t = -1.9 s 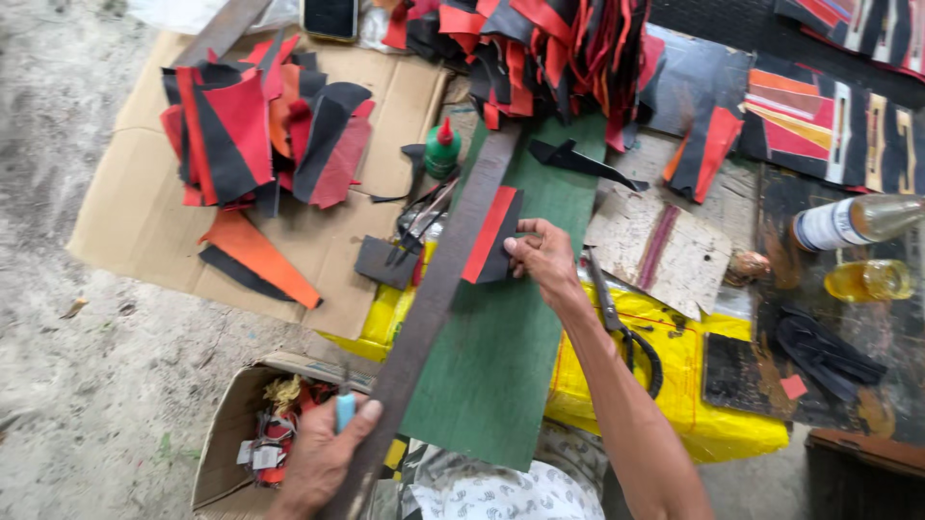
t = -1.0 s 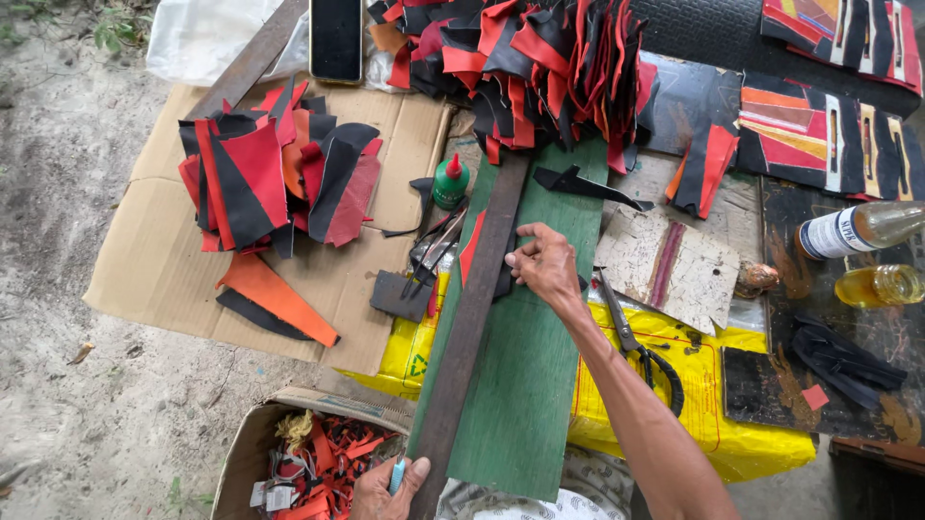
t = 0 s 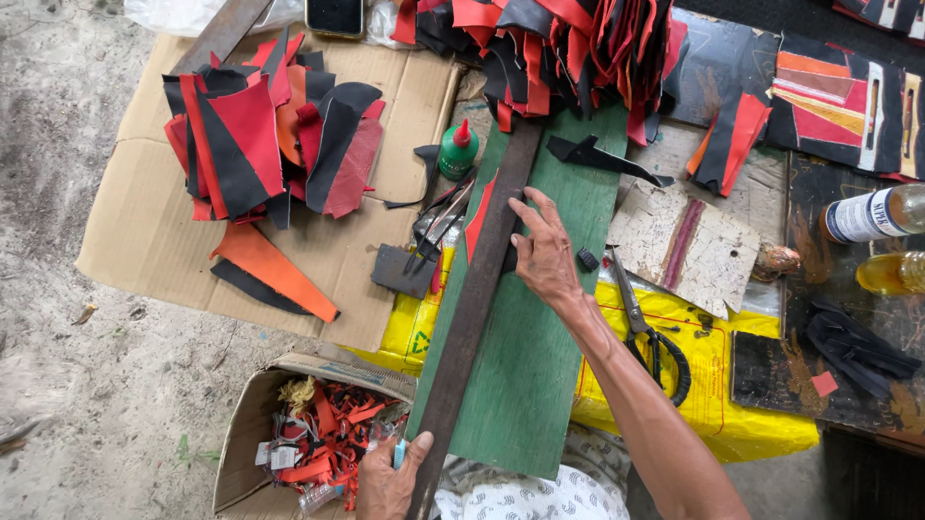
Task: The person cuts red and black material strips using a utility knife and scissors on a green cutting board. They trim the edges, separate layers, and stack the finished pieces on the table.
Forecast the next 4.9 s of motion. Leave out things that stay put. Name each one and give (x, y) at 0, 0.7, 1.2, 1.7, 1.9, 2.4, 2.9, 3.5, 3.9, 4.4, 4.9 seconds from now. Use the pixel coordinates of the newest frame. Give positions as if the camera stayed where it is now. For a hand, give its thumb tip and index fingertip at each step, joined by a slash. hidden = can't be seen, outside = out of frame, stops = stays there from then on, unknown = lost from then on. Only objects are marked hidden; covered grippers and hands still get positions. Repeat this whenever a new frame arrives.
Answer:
light blue utility knife: (399, 451) (402, 451) (408, 457) (406, 455) (405, 456) (404, 460) (395, 464) (400, 461) (402, 464) (437, 281) (478, 204)
left hand: (426, 436)/(410, 472) (427, 429)/(401, 466) (436, 445)/(432, 459) (430, 441)/(431, 461) (430, 440)/(415, 476) (429, 449)/(417, 473) (422, 448)/(421, 460) (424, 447)/(422, 452) (425, 446)/(421, 469) (439, 295)/(442, 271) (480, 201)/(482, 199)
right hand: (518, 240)/(513, 201) (518, 247)/(510, 205) (518, 257)/(510, 205) (516, 259)/(510, 206) (515, 261)/(510, 207) (513, 263)/(509, 208) (502, 287)/(506, 207) (504, 284)/(506, 206) (494, 274)/(507, 205) (481, 272)/(503, 187) (482, 282)/(498, 194)

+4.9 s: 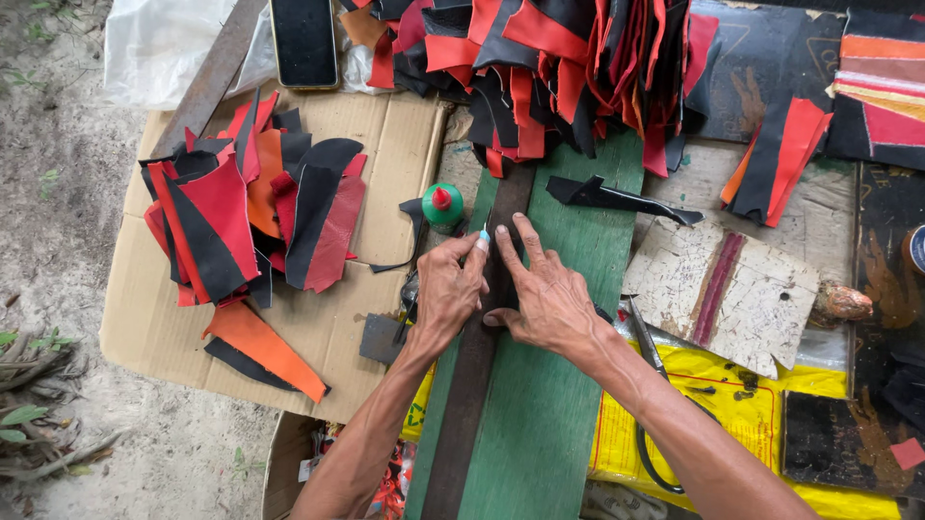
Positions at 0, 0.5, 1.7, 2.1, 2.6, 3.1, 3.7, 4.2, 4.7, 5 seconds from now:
light blue utility knife: (483, 241) (483, 240) (481, 261) (461, 350) (468, 289) (481, 239) (482, 245) (473, 279) (454, 365) (442, 361)
left hand: (484, 240)/(488, 234) (484, 237)/(488, 235) (481, 264)/(482, 270) (459, 365)/(461, 360) (465, 298)/(468, 281) (482, 236)/(483, 232) (482, 244)/(484, 247) (472, 281)/(471, 286) (451, 373)/(454, 364) (441, 367)/(445, 352)

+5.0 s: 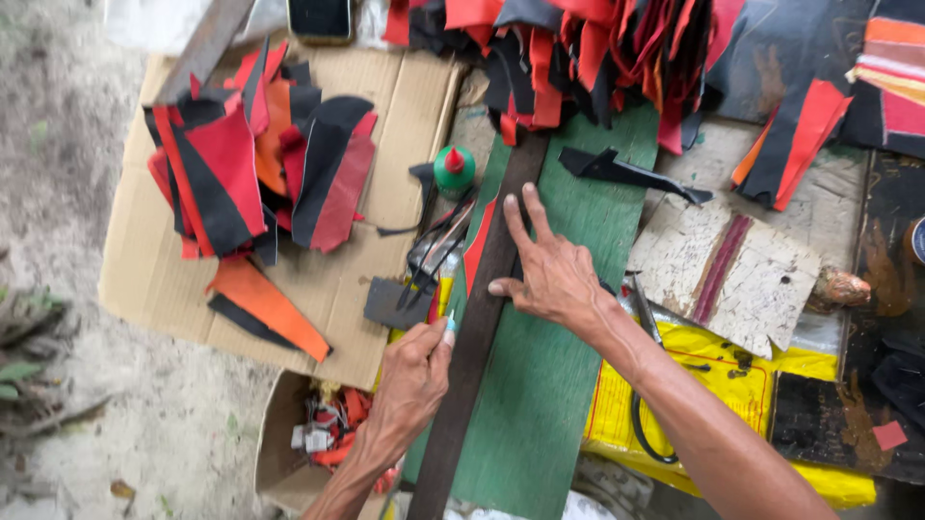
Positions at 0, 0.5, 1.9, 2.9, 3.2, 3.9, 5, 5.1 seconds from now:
light blue utility knife: (449, 326) (489, 211) (472, 284) (460, 263) (457, 249) (488, 211) (484, 230) (480, 243)
left hand: (448, 332)/(453, 318) (492, 209)/(496, 219) (468, 291)/(472, 289) (472, 267)/(454, 238) (468, 251)/(457, 221) (489, 213)/(494, 204) (480, 236)/(480, 243) (477, 251)/(475, 258)

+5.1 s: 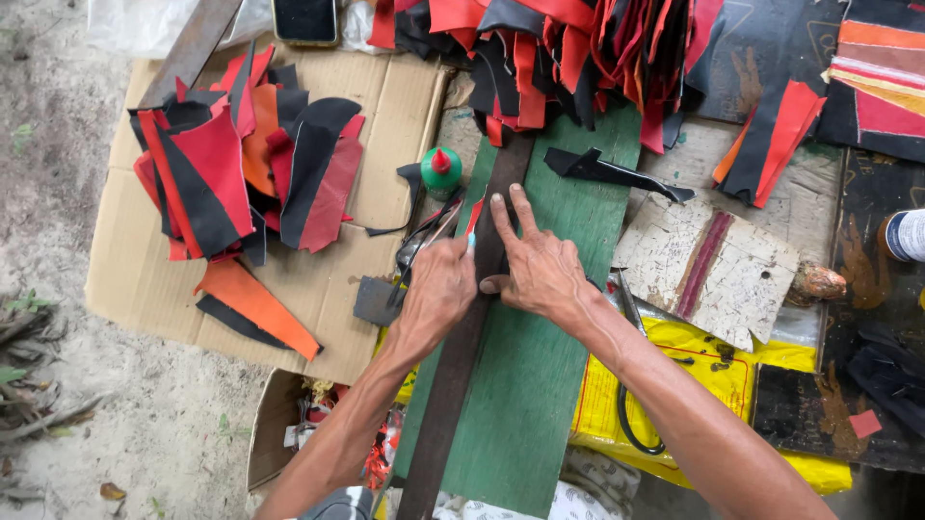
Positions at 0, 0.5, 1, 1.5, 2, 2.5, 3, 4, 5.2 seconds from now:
light blue utility knife: (471, 243) (437, 274) (448, 248) (458, 243) (473, 218) (476, 209) (477, 216) (457, 237) (387, 448)
black leather piece with orange-red stripe: (486, 246) (486, 246) (486, 246) (486, 246) (486, 246) (486, 246) (486, 246) (486, 246) (501, 270)
thin red leather offcut: hidden hidden hidden hidden hidden hidden hidden (470, 224) (408, 214)
left hand: (468, 250)/(466, 257) (452, 275)/(433, 258) (464, 252)/(448, 229) (467, 253)/(453, 232) (469, 221)/(475, 205) (473, 214)/(483, 207) (471, 225)/(474, 229) (464, 254)/(451, 218) (418, 463)/(395, 464)
right hand: (489, 297)/(499, 198) (486, 289)/(499, 191) (485, 288)/(500, 190) (485, 289)/(500, 193) (486, 289)/(497, 191) (484, 292)/(497, 196) (489, 297)/(496, 199) (485, 289)/(496, 192) (498, 273)/(510, 238)

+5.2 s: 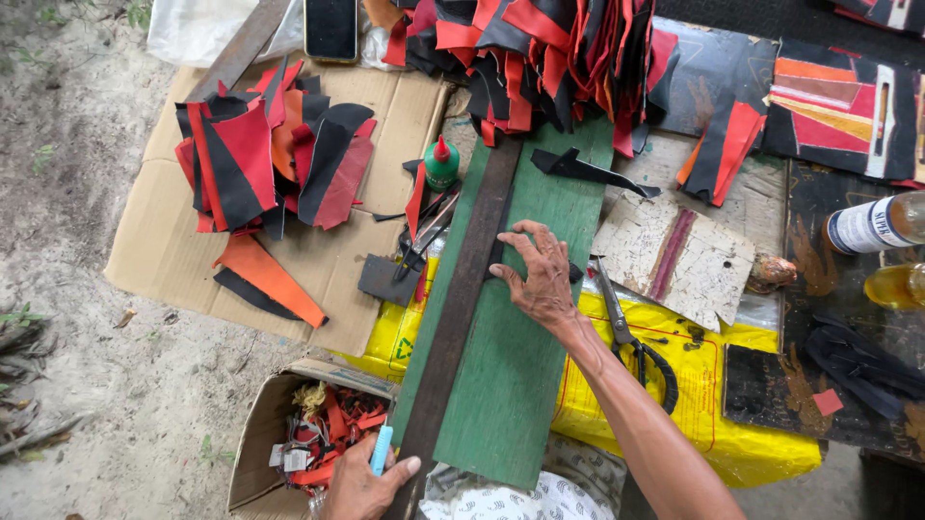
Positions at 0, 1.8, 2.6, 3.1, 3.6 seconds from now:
long dark straightedge: (454, 325) hidden hidden hidden (380, 306)
light blue utility knife: (382, 445) hidden hidden hidden (317, 408)
black leather piece with orange-red stripe: (494, 257) (745, 141) stops
crimson and black diagonal leather piece: hidden hidden (723, 105) (646, 287) (647, 282)
right hand: (491, 270)/(502, 238) (664, 82)/(682, 73) (736, 96)/(739, 85) (664, 282)/(666, 280) (666, 273)/(680, 269)

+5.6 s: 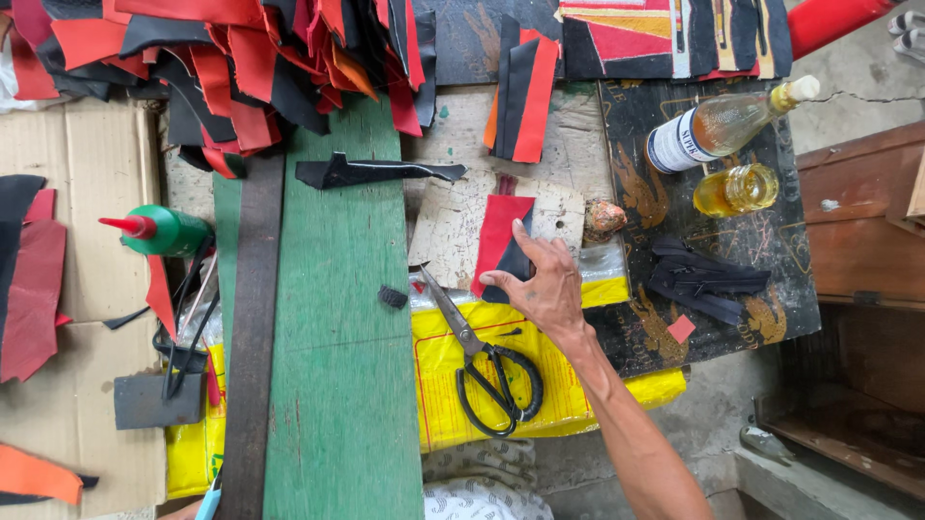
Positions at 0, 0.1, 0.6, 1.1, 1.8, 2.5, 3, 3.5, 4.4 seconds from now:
long dark straightedge: hidden (251, 356) (252, 354) (255, 347) (283, 342) (288, 330) (286, 331) (267, 376) (313, 371)
light blue utility knife: hidden (207, 505) (205, 510) (208, 504) (227, 479) (236, 462) (231, 468) (198, 486) (272, 492)
crimson and black diagonal leather piece: (503, 248) (504, 248) (503, 247) (503, 243) (514, 223) (512, 225) (511, 223) (507, 252) (311, 248)
right hand: (481, 283)/(520, 220) (485, 278)/(520, 221) (487, 283)/(518, 223) (485, 281)/(519, 219) (496, 253)/(531, 193) (493, 250)/(524, 190) (493, 251)/(527, 194) (491, 267)/(509, 203) (337, 272)/(324, 221)

